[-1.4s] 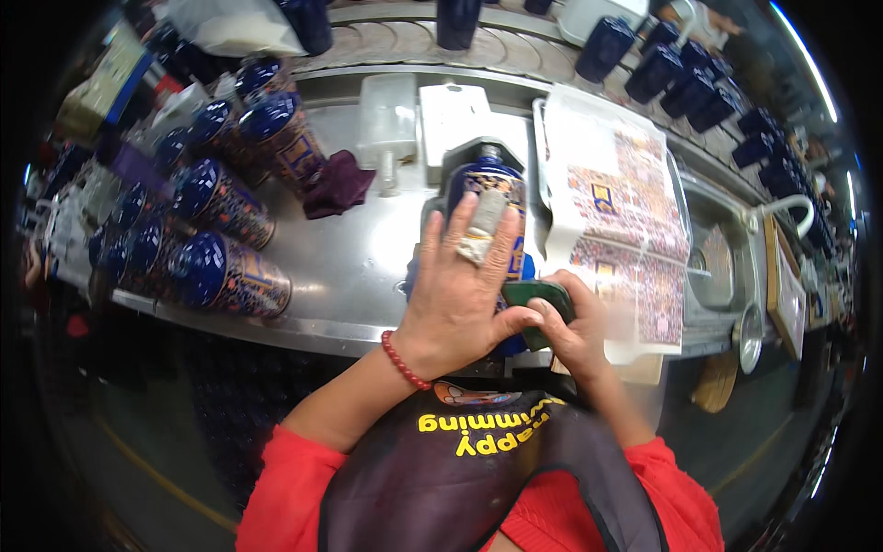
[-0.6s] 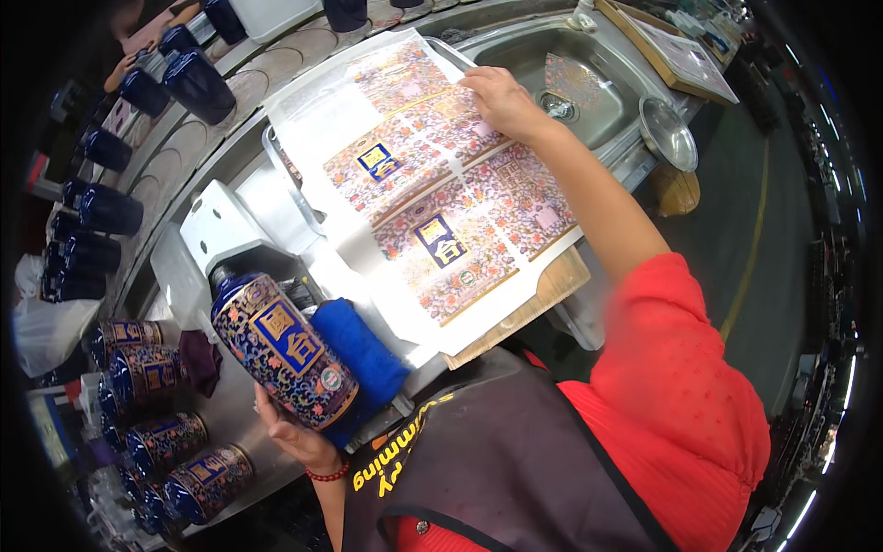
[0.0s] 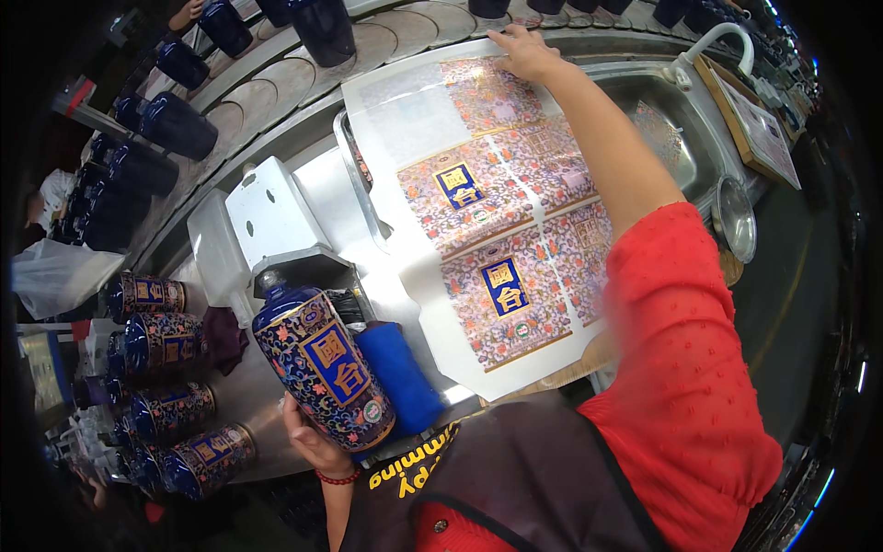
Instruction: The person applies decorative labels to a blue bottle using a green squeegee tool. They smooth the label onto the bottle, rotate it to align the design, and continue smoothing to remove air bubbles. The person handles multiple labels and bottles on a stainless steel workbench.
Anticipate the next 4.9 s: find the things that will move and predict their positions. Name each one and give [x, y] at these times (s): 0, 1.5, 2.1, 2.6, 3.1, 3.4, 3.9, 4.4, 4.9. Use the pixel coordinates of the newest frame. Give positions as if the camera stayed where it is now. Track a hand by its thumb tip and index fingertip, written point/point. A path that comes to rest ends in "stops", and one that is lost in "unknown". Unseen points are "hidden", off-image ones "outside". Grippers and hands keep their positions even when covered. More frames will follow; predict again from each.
blue ceramic bottle: [322, 364] [319, 365] [318, 362] [335, 354] [330, 351] [318, 376] [284, 443] stops
floral decal label: [491, 91] [529, 37] [599, 112] [625, 103] [421, 291] [305, 489] outside [342, 538] [324, 406]
left hand: [293, 435]/[298, 378] [294, 418]/[302, 379] [295, 415]/[302, 378] [389, 437]/[304, 384] [381, 413]/[308, 380] [384, 434]/[297, 389] [358, 522]/[335, 481] [308, 489]/[292, 483] [271, 334]/[269, 330]
right hand: [500, 63]/[493, 36] [565, 15]/[572, 13] [626, 126]/[634, 121] [640, 56]/[647, 57] [507, 150]/[545, 142] [410, 352]/[433, 369] [402, 524]/[406, 538] [411, 475]/[430, 458] [342, 306]/[375, 302]

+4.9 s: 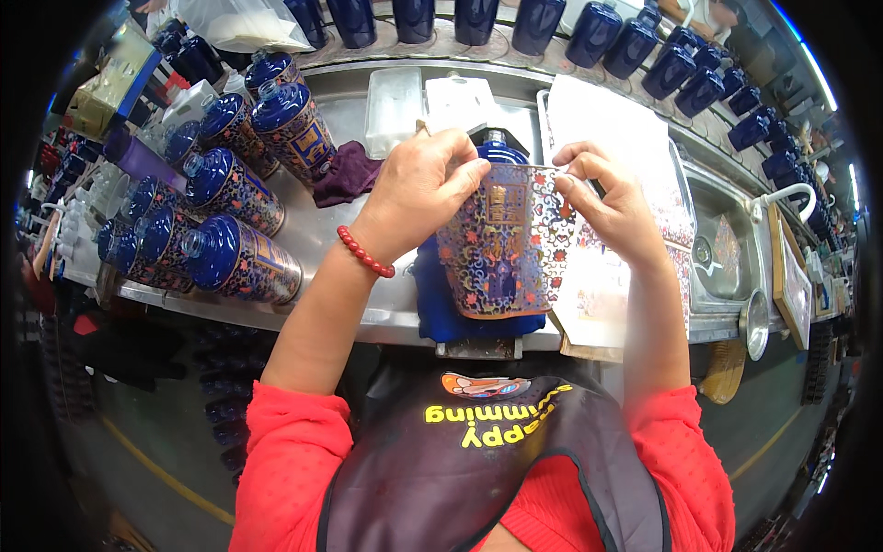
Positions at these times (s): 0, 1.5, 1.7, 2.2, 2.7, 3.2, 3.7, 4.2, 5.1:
blue ceramic bottle: [497, 228] [480, 221] [478, 221] [470, 213] [460, 210] stops
floral decal label: [505, 240] [525, 230] [529, 233] [531, 222] [522, 226] [516, 221] [518, 218] [516, 217] [524, 216]
left hand: [482, 168]/[468, 169] [499, 312]/[453, 231] [503, 320]/[461, 231] [520, 284]/[489, 199] [502, 275]/[470, 189] [516, 254]/[479, 169] [520, 246]/[470, 161] [515, 244]/[459, 163] [527, 249]/[468, 162]
right hand: [556, 184]/[570, 199] [581, 192]/[585, 192] [587, 195]/[590, 192] [588, 195]/[594, 198] [583, 191]/[590, 198] [568, 207]/[590, 202] [570, 202]/[589, 198] [572, 195]/[590, 197] [580, 179]/[591, 190]

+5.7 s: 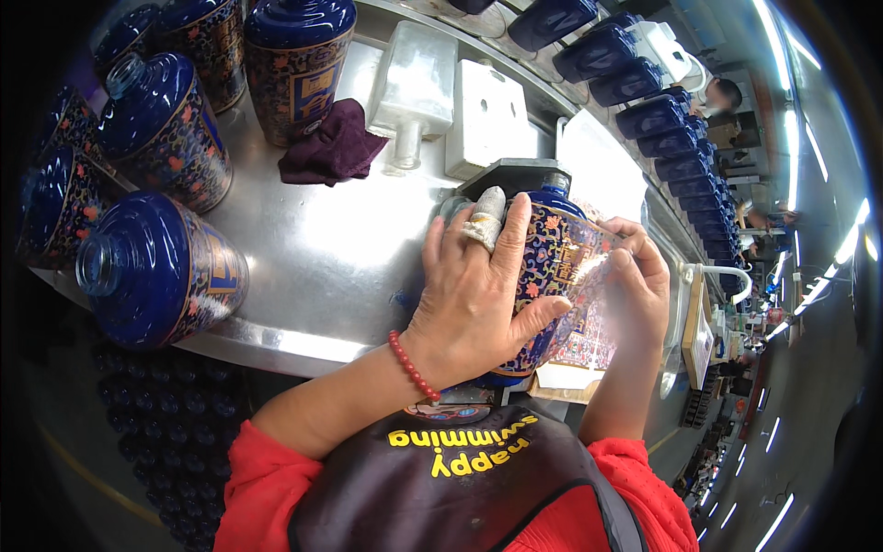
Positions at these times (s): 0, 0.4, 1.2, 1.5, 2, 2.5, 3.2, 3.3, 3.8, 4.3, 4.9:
floral decal label: [557, 273] [547, 282] [544, 279] [545, 277] [543, 277] [540, 279] [536, 275] [536, 275] [534, 276] [529, 273] [531, 285]
left hand: [564, 309]/[518, 194] [522, 379]/[478, 241] [510, 388]/[475, 264] [522, 370]/[477, 257] [513, 368]/[478, 261] [470, 347]/[473, 283] [471, 347]/[469, 315] [472, 345]/[469, 318] [462, 365]/[473, 343] [472, 356]/[469, 341] [467, 363]/[478, 348]
right hand: [614, 252]/[617, 263] [606, 263]/[591, 243] [604, 276]/[585, 254] [592, 285]/[581, 263] [590, 284]/[582, 260] [590, 284]/[580, 259] [580, 277]/[570, 257] [580, 277]/[570, 258] [580, 277]/[569, 263] [589, 277]/[575, 273] [590, 293]/[580, 289]

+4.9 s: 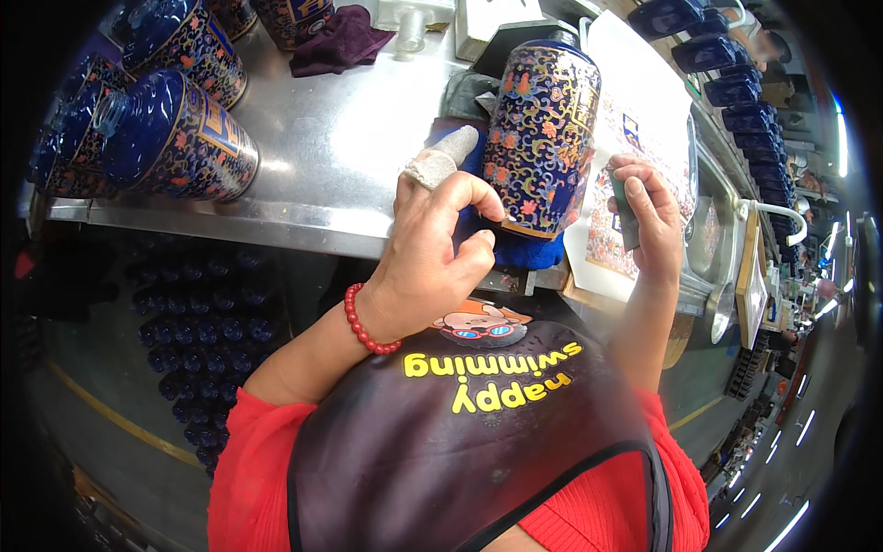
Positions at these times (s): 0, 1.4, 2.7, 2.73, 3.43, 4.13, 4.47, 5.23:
green squeegee: [625, 211] [538, 243] [553, 255] [553, 255] [536, 251] hidden hidden hidden
left hand: [478, 234]/[489, 214] [490, 212]/[492, 188] [480, 212]/[483, 191] [480, 212]/[484, 191] [483, 207]/[477, 183] [462, 252]/[471, 207] [456, 237]/[460, 210] [480, 203]/[463, 190]
right hand: [628, 181]/[617, 177] [545, 266]/[536, 255] [568, 249]/[554, 202] [567, 251]/[554, 203] [554, 257]/[537, 211] [611, 229]/[585, 185] [604, 229]/[586, 179] [601, 225]/[590, 180]

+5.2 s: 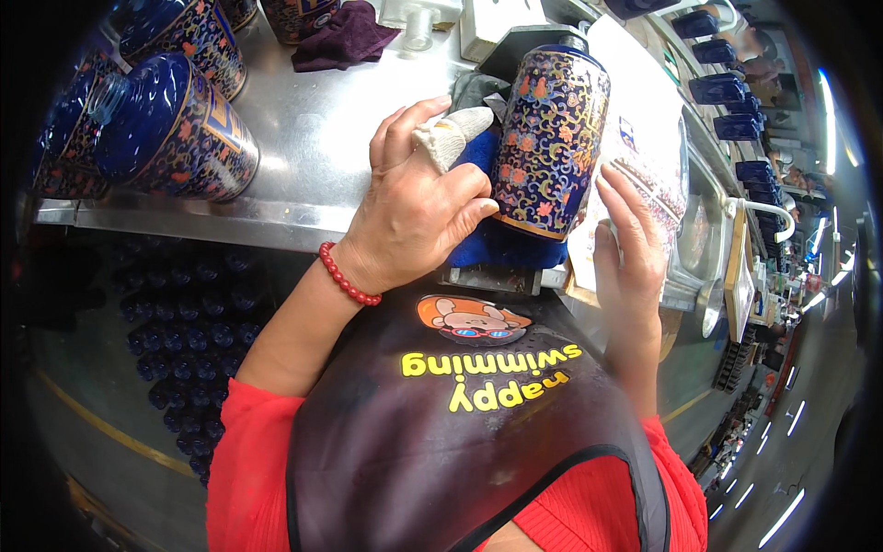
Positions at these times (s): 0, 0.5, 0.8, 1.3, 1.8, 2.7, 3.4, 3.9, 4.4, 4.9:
left hand: [491, 204]/[474, 191] [498, 202]/[480, 189] [499, 207]/[477, 189] [506, 286]/[492, 197] [492, 259]/[479, 182] [498, 243]/[488, 169] [575, 164]/[559, 69] [573, 155]/[550, 64] [573, 156]/[549, 57] [573, 153]/[550, 56]
right hand: [605, 226]/[597, 182] [605, 228]/[598, 183] [605, 228]/[599, 182] [598, 225]/[599, 179] [587, 218]/[601, 169] [582, 171]/[603, 107] [570, 157]/[583, 88] [570, 157]/[584, 89] [572, 153]/[599, 85] [574, 156]/[603, 90]

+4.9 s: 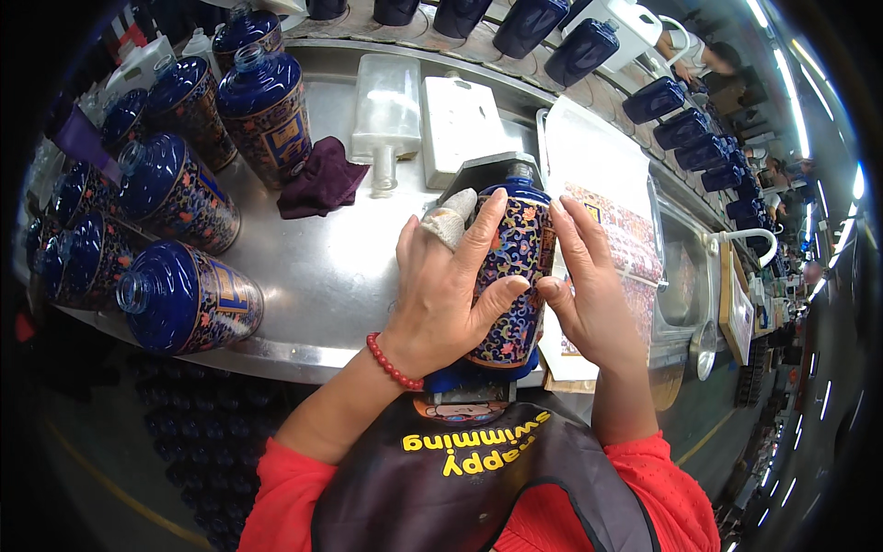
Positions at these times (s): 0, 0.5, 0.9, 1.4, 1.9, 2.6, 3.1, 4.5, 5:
left hand: [524, 287]/[497, 195] [525, 285]/[500, 192] [520, 291]/[505, 203] [516, 306]/[507, 215] [494, 356]/[462, 240] [514, 412]/[512, 337] [494, 413]/[479, 341] [457, 380]/[464, 338] [465, 390]/[469, 338]
right hand: [530, 281]/[553, 209] [532, 277]/[556, 206] [533, 290]/[554, 218] [517, 343]/[550, 235] [513, 357]/[556, 234] stops

